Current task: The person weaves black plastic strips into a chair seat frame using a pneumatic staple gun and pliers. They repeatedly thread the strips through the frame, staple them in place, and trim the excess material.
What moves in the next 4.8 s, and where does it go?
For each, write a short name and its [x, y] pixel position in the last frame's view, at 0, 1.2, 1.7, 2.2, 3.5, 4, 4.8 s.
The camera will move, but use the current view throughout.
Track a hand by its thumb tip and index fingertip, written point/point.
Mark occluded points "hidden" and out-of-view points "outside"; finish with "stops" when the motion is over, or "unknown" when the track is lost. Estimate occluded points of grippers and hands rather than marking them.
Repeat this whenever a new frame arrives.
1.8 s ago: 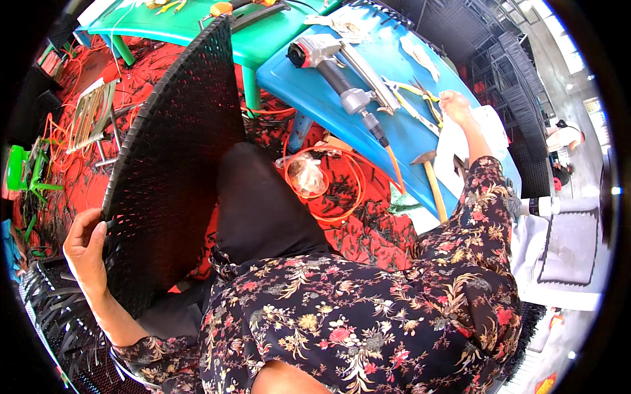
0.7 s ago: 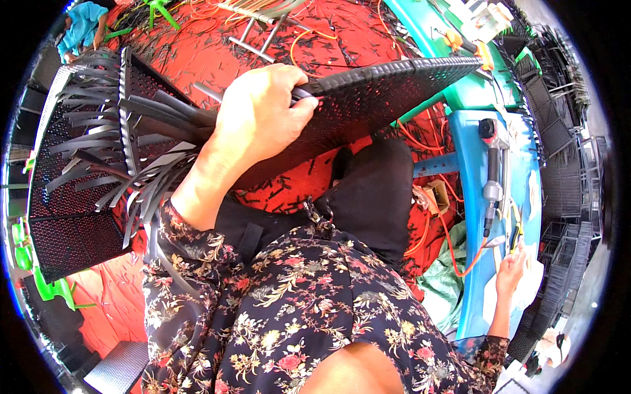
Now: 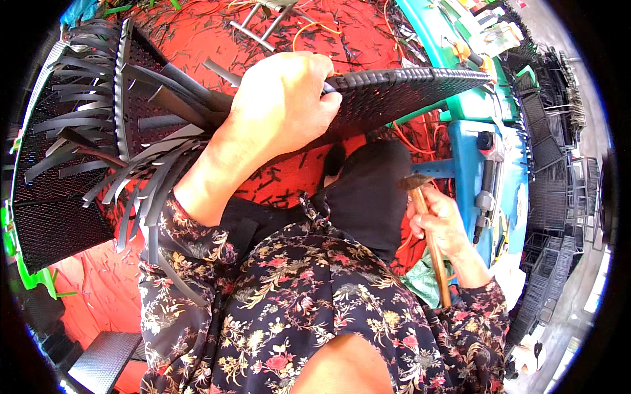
black woven chair frame: [360, 106] [359, 109] [347, 115] [326, 120] [340, 132] [344, 136] [359, 132]
wooden-handled hammer: [429, 229] [470, 182] hidden hidden hidden hidden hidden
black plastic strip: hidden hidden hidden [315, 90] [355, 54] [360, 57] [327, 74]
left hand: [327, 95]/[319, 76] [323, 99]/[324, 49] [300, 94]/[294, 52] [317, 55]/[300, 15] [316, 124]/[313, 103] [322, 126]/[315, 110] [326, 131]/[320, 114]
right hand: [414, 213]/[409, 198] [474, 168]/[480, 146] [482, 249]/[489, 239] [354, 108]/[362, 74] [345, 70]/[345, 77] [353, 72]/[351, 81] [301, 33]/[318, 39]

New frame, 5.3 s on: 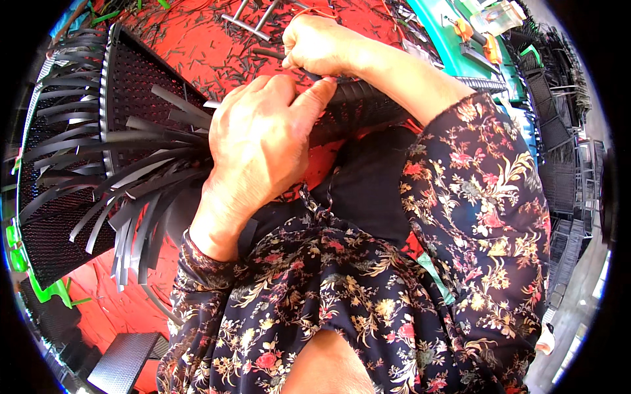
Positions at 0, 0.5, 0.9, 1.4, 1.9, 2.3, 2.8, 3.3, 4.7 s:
black woven chair frame: [350, 110] [346, 112] [340, 110] [336, 112] [343, 113] [318, 124] [323, 124] [336, 113] [314, 96]
black plastic strip: [284, 58] [311, 70] [308, 68] [310, 77] [306, 81] [307, 81] [308, 81] [309, 81] hidden
left hand: [306, 109]/[329, 82] [292, 111]/[316, 83] [289, 119]/[320, 82] [289, 122]/[318, 85] [291, 118]/[322, 83] [294, 116]/[314, 83] [291, 119]/[304, 90] [308, 115]/[287, 108] [269, 53]/[266, 42]
right hand: [286, 63]/[293, 56] [323, 59]/[297, 53] [306, 59]/[295, 61] [313, 81]/[297, 80] [316, 96]/[292, 95] [321, 122]/[322, 98] [343, 105]/[352, 100] [307, 56]/[304, 50] [352, 25]/[356, 12]

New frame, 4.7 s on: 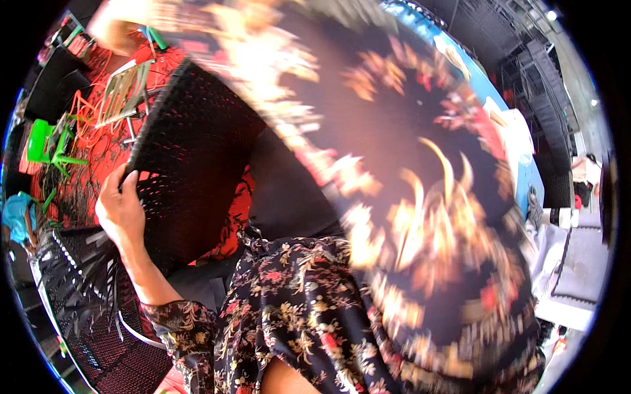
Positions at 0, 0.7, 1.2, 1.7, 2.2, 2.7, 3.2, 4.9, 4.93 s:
black woven chair frame: [192, 163] [191, 164] [176, 158] [167, 167] [168, 179] [179, 167] [189, 167] [201, 138] [201, 138]
grey pneumatic staple gun: [350, 66] [350, 66] [378, 63] [341, 40] [125, 182] [129, 181] [141, 189] [356, 59] [356, 59]
yellow-handled snips: [447, 97] [447, 97] hidden hidden hidden hidden hidden [460, 85] [459, 84]
left hand: [137, 165]/[132, 158] [134, 186]/[128, 179] [141, 181]/[132, 175] [144, 180]/[137, 169] [148, 181]/[144, 166] [158, 174]/[155, 160] [168, 173]/[162, 159] [117, 196]/[101, 178] [117, 196]/[100, 179]
right hand: [176, 84]/[172, 71] [145, 98]/[147, 76] [376, 80]/[393, 62] [354, 69]/[350, 51] [193, 210]/[193, 192] [199, 193]/[193, 169] [203, 183]/[203, 158] [451, 90]/[463, 78] [445, 89]/[458, 77]

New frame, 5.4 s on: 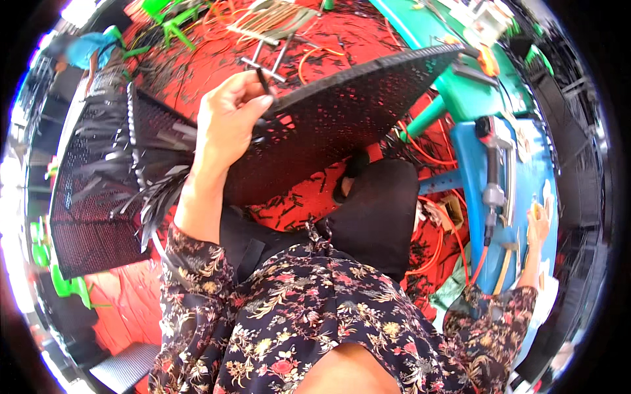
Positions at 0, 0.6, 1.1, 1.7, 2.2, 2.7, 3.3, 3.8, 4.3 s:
black woven chair frame: [320, 123] [309, 138] [348, 112] [309, 131] [309, 131] [319, 144] [328, 135] [320, 121] [328, 120]
yellow-handled snips: [536, 210] [310, 97] [401, 77] [503, 194] [525, 240] stops
black plastic strip: [262, 81] [297, 98] hidden hidden hidden hidden hidden hidden hidden
black plastic strip: hidden hidden hidden [285, 111] [306, 65] [323, 72] [291, 92] [288, 92] [302, 96]
left hand: [263, 98]/[267, 83] [291, 95]/[295, 87] [315, 159]/[332, 124] [271, 87]/[271, 40] [277, 67]/[255, 43] [311, 118]/[304, 111] [315, 137]/[306, 126] [296, 135]/[304, 106] [295, 136]/[307, 104]
right hand: [529, 206]/[538, 196] [371, 107]/[366, 74] [425, 103]/[426, 75] [499, 163]/[507, 148] [314, 96]/[310, 59] [340, 84]/[335, 103] [280, 64]/[299, 81] [272, 90]/[288, 86] [309, 90]/[286, 90]

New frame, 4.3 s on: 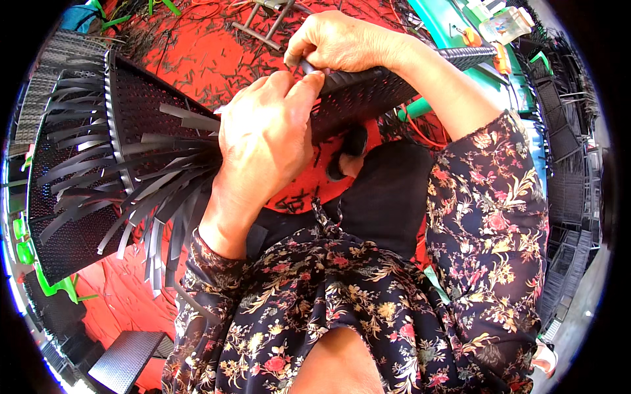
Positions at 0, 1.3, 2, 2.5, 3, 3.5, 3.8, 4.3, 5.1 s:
black woven chair frame: [347, 101] [326, 122] [340, 128] [342, 111] [359, 135] [348, 104] [332, 103] [325, 107] [332, 119]
grey pneumatic staple gun: [500, 158] [500, 158] [500, 158] [500, 158] [500, 158] [495, 159] [501, 150] [478, 124] [417, 119]
black plastic strip: [309, 67] [314, 94] [338, 77] [300, 72] hidden hidden hidden hidden hidden
left hand: [299, 110]/[316, 77] [298, 97]/[312, 77] [309, 105]/[308, 92] [306, 99]/[296, 95] [300, 92]/[298, 78] [298, 91]/[291, 80] [304, 90]/[296, 79] [296, 89]/[299, 75] [316, 100]/[321, 83]
right hand: [315, 60]/[290, 59] [323, 100]/[327, 90] [338, 75]/[350, 83] [283, 55]/[291, 55] [286, 35]/[288, 25] [482, 159]/[501, 158] [488, 155]/[496, 154] [474, 193]/[472, 170] [441, 192]/[426, 162]

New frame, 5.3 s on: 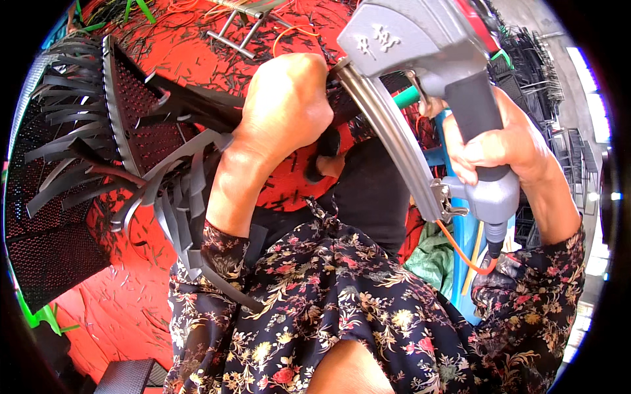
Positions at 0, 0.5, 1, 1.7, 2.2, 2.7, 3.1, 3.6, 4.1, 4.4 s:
black woven chair frame: [340, 103] [341, 98] [332, 96] [333, 93] [311, 101] [318, 98] [347, 80] [327, 86] stops
grey pneumatic staple gun: [449, 89] [495, 113] [472, 148] [480, 148] [480, 148] [480, 148] [480, 148] hidden hidden hidden
yellow-handled snips: [510, 219] [510, 219] [510, 219] [509, 203] [397, 44] [365, 46] [510, 158] hidden hidden hidden
black plastic strip: hidden hidden hidden hidden [285, 45] [303, 48] [287, 127] hidden hidden hidden
black plastic strip: hidden hidden hidden hidden hidden hidden hidden [297, 63] [293, 76] [297, 69]
left hand: [318, 91]/[318, 73] [304, 85]/[298, 74] [234, 66]/[229, 40] [249, 58]/[237, 36] [281, 44]/[279, 50] [302, 64]/[305, 60] [323, 108]/[312, 104] [281, 40]/outside [259, 37]/outside [263, 38]/outside
right hand: [471, 151]/[446, 136] [494, 131]/[487, 123] [462, 141]/[479, 135] [500, 201]/[509, 191] [384, 86]/[392, 48] [360, 72]/[364, 44] [494, 158]/[502, 153] [449, 105]/[449, 87] [273, 75]/[287, 78] [302, 80]/[293, 65]

